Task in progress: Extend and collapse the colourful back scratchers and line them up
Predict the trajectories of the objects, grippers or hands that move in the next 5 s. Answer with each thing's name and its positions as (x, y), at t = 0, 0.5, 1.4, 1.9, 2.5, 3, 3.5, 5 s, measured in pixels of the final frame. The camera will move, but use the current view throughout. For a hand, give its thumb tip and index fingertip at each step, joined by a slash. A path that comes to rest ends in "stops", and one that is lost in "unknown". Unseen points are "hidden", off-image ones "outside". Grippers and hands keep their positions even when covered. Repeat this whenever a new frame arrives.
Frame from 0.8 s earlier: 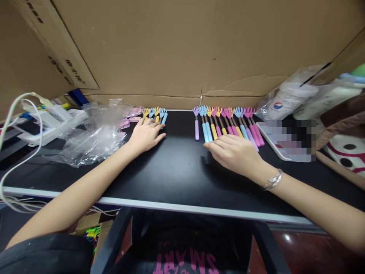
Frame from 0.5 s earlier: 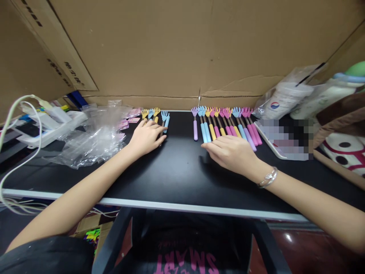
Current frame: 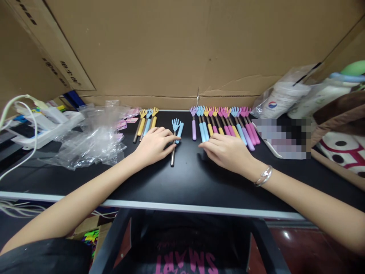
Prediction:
blue claw back scratcher with metal shaft: (174, 143) (189, 153) (185, 156) (181, 155) (181, 155) (179, 151) (179, 148) (171, 143)
light blue handle sleeve: (180, 132) (192, 137) (196, 150) (210, 155) (213, 152) (222, 142) (233, 131) (219, 145)
left hand: (176, 144)/(179, 139) (184, 156)/(191, 153) (185, 157)/(183, 154) (184, 156)/(182, 154) (183, 155)/(180, 153) (185, 155)/(184, 151) (199, 151)/(195, 148) (196, 147)/(197, 141)
right hand: (206, 148)/(204, 147) (200, 154)/(194, 146) (208, 152)/(208, 152) (222, 154)/(219, 153) (217, 152)/(218, 151) (222, 145)/(226, 141) (227, 136)/(229, 136) (220, 146)/(214, 142)

